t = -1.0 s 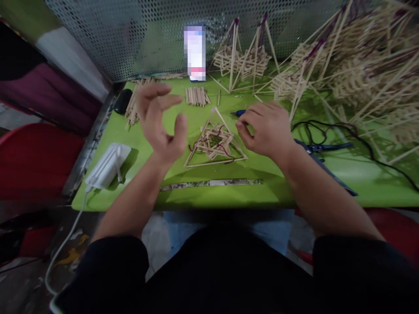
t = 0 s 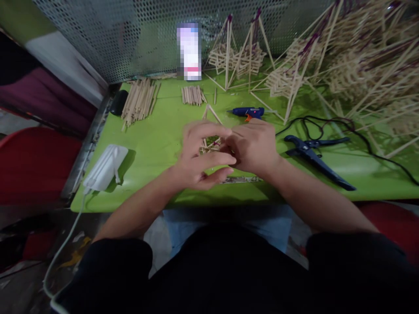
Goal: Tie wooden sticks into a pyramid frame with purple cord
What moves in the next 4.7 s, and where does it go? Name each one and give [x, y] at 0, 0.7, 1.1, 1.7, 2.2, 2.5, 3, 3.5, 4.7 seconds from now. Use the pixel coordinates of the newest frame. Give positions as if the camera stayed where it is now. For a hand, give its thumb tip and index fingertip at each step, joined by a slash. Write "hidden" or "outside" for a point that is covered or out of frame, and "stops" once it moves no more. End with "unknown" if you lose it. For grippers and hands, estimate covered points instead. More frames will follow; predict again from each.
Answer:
left hand: [232, 174]/[229, 165] [197, 128]/[193, 121] [207, 131]/[198, 128] [205, 132]/[198, 128] [202, 128]/[198, 126] [188, 115]/[188, 121] [187, 114]/[181, 125] [184, 114]/[185, 118] [186, 116]/[188, 119]
right hand: [219, 144]/[228, 149] [222, 126]/[226, 122] [211, 139]/[220, 129] [213, 138]/[221, 131] [213, 138]/[221, 133] [213, 138]/[222, 133] [216, 134]/[224, 132] [235, 105]/[249, 117] [237, 102]/[244, 110]

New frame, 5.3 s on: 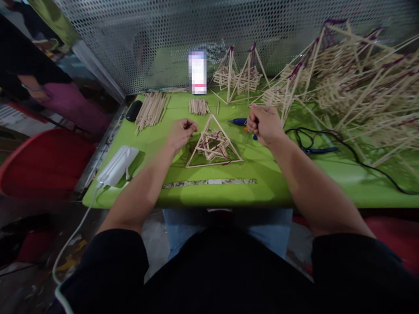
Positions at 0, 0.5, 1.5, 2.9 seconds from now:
left hand: [195, 127]/[196, 128] [196, 127]/[196, 127] [194, 125]/[194, 127] [206, 136]/[205, 135]
right hand: [246, 97]/[253, 119] [237, 110]/[243, 111] [241, 115]/[250, 111] [225, 134]/[231, 126]

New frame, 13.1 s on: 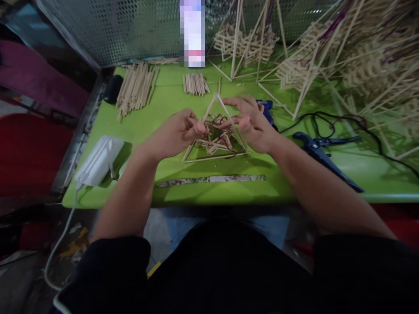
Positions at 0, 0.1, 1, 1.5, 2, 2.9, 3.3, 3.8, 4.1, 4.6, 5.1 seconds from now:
left hand: [215, 125]/[199, 132] [216, 126]/[200, 134] [215, 127]/[203, 139] [216, 127]/[202, 140] unknown
right hand: [239, 125]/[214, 116] [239, 124]/[216, 121] [244, 126]/[220, 132] [242, 127]/[220, 139] [246, 121]/[223, 140] [227, 118]/[231, 121] [223, 136]/[225, 132] [234, 114]/[241, 121] [231, 135]/[230, 141] [225, 148]/[220, 148] [224, 149]/[218, 146]

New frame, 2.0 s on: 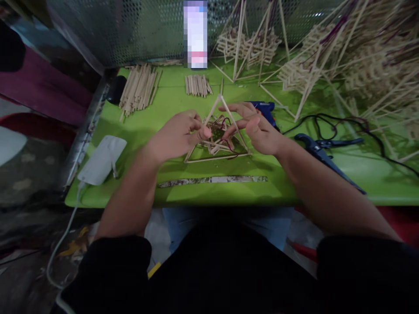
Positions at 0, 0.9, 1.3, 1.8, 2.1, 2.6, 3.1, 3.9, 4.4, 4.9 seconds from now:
right hand: [250, 122]/[225, 141] [230, 119]/[233, 122] [225, 137]/[227, 133] [237, 115]/[244, 123] [234, 136]/[232, 142] [227, 149]/[222, 149] stops

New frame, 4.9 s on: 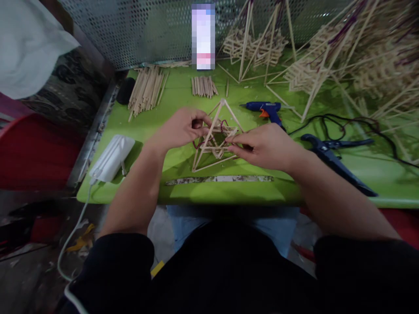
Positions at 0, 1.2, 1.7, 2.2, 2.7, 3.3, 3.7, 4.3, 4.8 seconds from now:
right hand: [230, 148]/[226, 147] [235, 133]/[234, 130] [243, 132]/[252, 140] [239, 153]/[242, 154] [239, 146]/[245, 151] [227, 136]/[239, 144] [230, 138]/[236, 142] [228, 136]/[246, 141] [230, 131]/[244, 140]

